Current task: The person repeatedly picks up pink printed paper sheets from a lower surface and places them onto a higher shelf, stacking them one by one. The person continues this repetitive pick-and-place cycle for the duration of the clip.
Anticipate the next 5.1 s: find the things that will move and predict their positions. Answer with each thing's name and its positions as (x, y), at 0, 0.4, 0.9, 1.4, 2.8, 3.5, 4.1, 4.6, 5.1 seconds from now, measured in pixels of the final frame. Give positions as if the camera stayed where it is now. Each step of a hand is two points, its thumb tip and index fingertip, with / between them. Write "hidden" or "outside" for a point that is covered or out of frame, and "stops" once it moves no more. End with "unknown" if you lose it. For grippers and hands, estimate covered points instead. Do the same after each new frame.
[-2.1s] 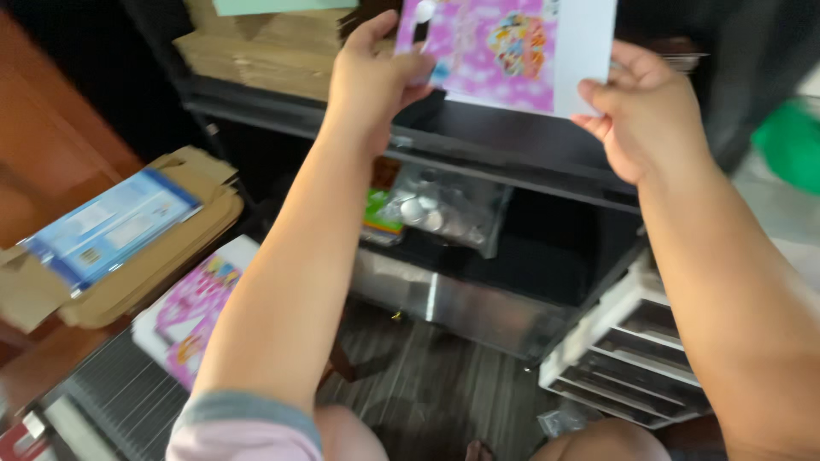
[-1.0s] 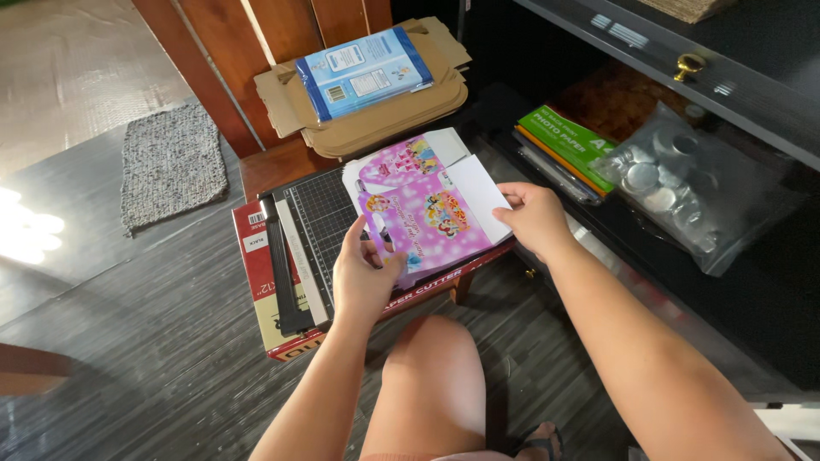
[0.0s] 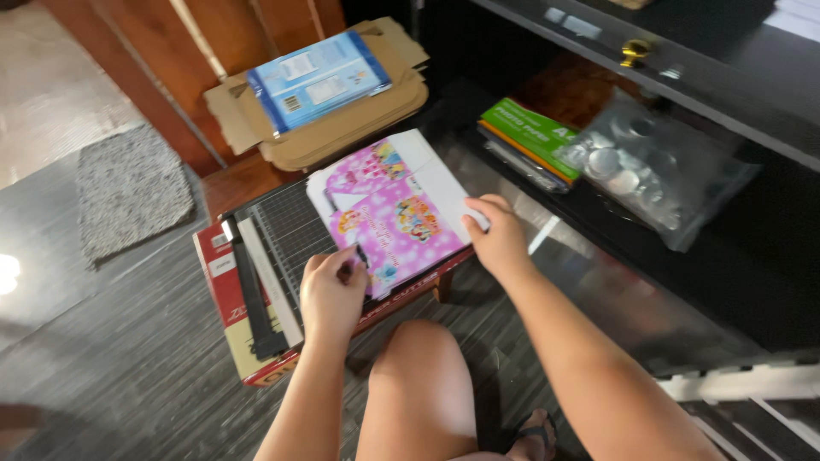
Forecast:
pink princess printed sheet: (400, 215) (422, 211) (575, 206) (575, 206) (575, 206) hidden hidden hidden hidden
pink princess printed sheet: outside outside outside outside outside (439, 199) (397, 230) (399, 222) (399, 217)
left hand: (363, 269)/(352, 252) (364, 270)/(361, 250) (398, 197)/(385, 169) (812, 45)/(778, 79) outside (385, 243)/(334, 188) (373, 278)/(323, 236) (366, 267)/(330, 238) (359, 260)/(335, 240)
right hand: (465, 217)/(467, 200) (472, 218)/(472, 202) (717, 87)/(706, 100) outside outside (495, 200)/(497, 146) (459, 218)/(462, 189) (463, 211)/(467, 185) (466, 211)/(467, 190)

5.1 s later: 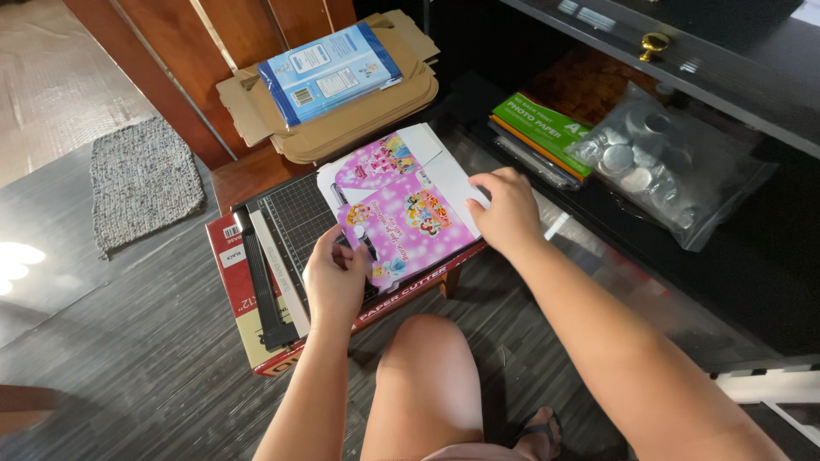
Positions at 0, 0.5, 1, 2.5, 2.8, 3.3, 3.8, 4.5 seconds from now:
pink princess printed sheet: (405, 207) (410, 200) (422, 198) (478, 206) stops
left hand: (365, 251)/(342, 231) (401, 254)/(392, 237) (403, 256)/(394, 238) outside outside outside outside (562, 43)/outside
right hand: (473, 204)/(474, 183) (437, 234)/(434, 226) (439, 236)/(436, 227) outside outside outside outside (774, 63)/outside

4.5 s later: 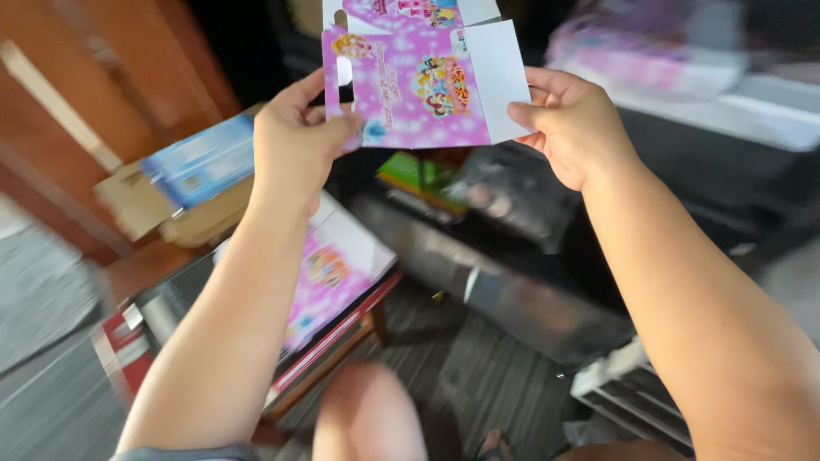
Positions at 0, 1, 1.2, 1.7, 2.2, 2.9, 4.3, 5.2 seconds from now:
pink princess printed sheet: (423, 70) (302, 275) (301, 270) (295, 270) (296, 267) (300, 263) (303, 288) (298, 299)
stack of pink printed sheets: (327, 273) (327, 273) (327, 273) (327, 273) (327, 273) (300, 267) (302, 291) (297, 303)
left hand: (360, 117)/(342, 65) (279, 329)/(228, 305) (282, 328)/(237, 306) (287, 323)/(260, 307) (323, 338)/(280, 313) (314, 342)/(282, 314) (303, 354)/(309, 349) (251, 356)/(227, 343)
right hand: (512, 114)/(507, 73) (365, 260)/(364, 234) (367, 260)/(366, 236) (364, 258)/(363, 237) (367, 262)/(366, 245) (368, 260)/(368, 244) (330, 329)/(346, 326) (372, 286)/(374, 263)

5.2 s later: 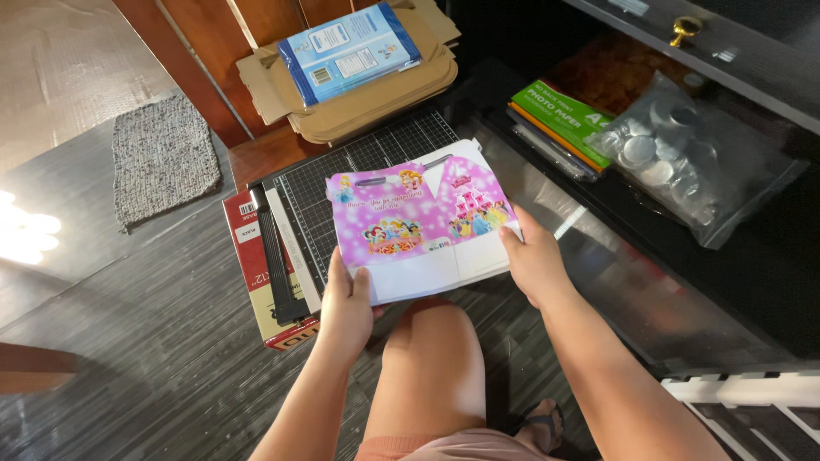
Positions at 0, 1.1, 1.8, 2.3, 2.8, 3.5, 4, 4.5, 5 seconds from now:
pink princess printed sheet: (423, 224) (406, 191) (669, 161) (669, 161) (669, 161) (669, 161) (669, 161) hidden hidden
stack of pink printed sheets: (423, 228) (402, 197) stops
pink princess printed sheet: hidden outside outside outside outside outside (445, 129) (401, 196) (400, 199)
left hand: (362, 266)/(339, 247) (366, 249)/(325, 229) outside outside outside outside (380, 142)/(356, 135) (326, 220)/(308, 200) (340, 224)/(322, 208)
right hand: (494, 228)/(499, 204) (483, 186)/(488, 166) outside outside outside outside (575, 114)/(573, 88) (480, 166)/(478, 155) (474, 176)/(476, 163)

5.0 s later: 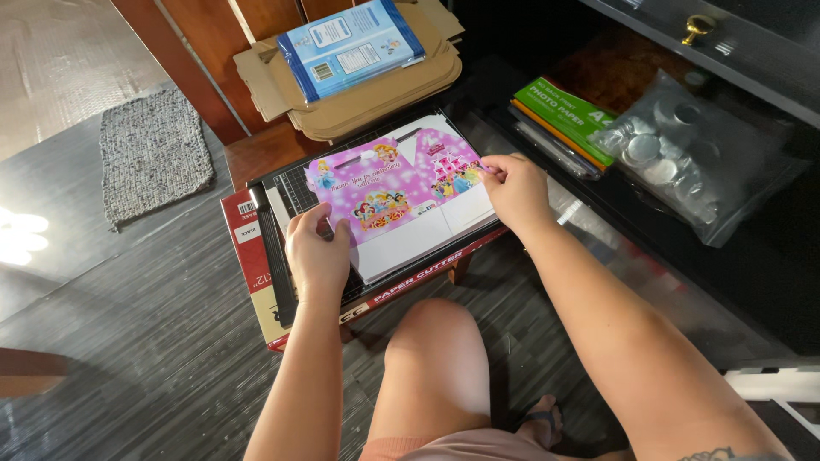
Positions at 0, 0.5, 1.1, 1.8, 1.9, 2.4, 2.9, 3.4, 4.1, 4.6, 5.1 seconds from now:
pink princess printed sheet: (404, 199) (403, 197) (401, 198) (404, 196) (404, 196) (404, 197) (405, 195) (393, 184) stops
left hand: (345, 226)/(326, 209) (348, 228)/(340, 221) (349, 227)/(348, 225) (350, 228)/(349, 224) (351, 228)/(349, 224) (351, 230)/(348, 224) (356, 228)/(350, 226) (722, 62)/(711, 64) outside outside outside
right hand: (481, 176)/(483, 162) (482, 183)/(480, 169) (488, 191)/(482, 168) (490, 191)/(484, 168) (490, 191)/(484, 168) (490, 191)/(484, 169) (494, 191)/(487, 167) outside outside outside outside

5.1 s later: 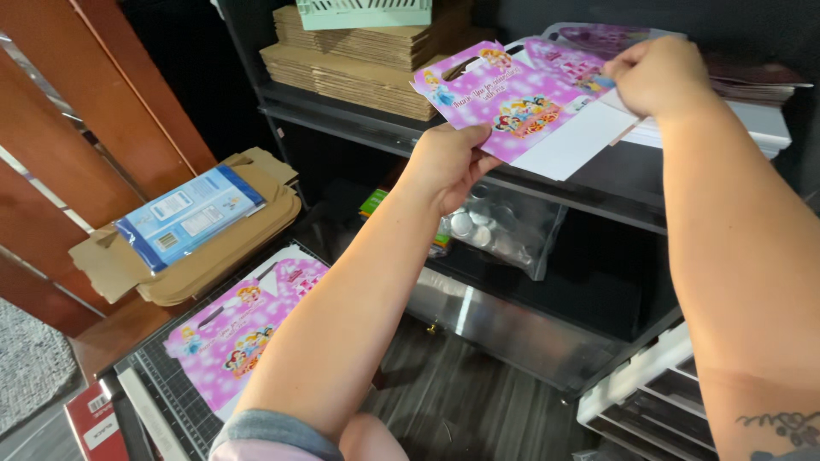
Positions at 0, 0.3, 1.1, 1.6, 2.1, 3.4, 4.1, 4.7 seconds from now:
pink princess printed sheet: (532, 105) (498, 106) (255, 325) (256, 333) (256, 335) (272, 337) stops
pink princess printed sheet: (602, 38) (602, 38) (602, 38) (602, 38) (602, 38) (602, 38) (605, 64) (578, 77)
left hand: (489, 126)/(490, 121) (438, 135)/(442, 129) (183, 377)/(161, 371) (197, 388)/(169, 379) (207, 392)/(176, 382) (348, 223)/(340, 208) (540, 127)/(550, 134) (550, 117)/(546, 113)
right hand: (603, 67)/(610, 78) (588, 58)/(586, 59) (338, 274)/(336, 261) (332, 288)/(333, 274) (331, 290)/(333, 275) (430, 189)/(423, 183) (614, 104)/(611, 83) (559, 118)/(559, 113)

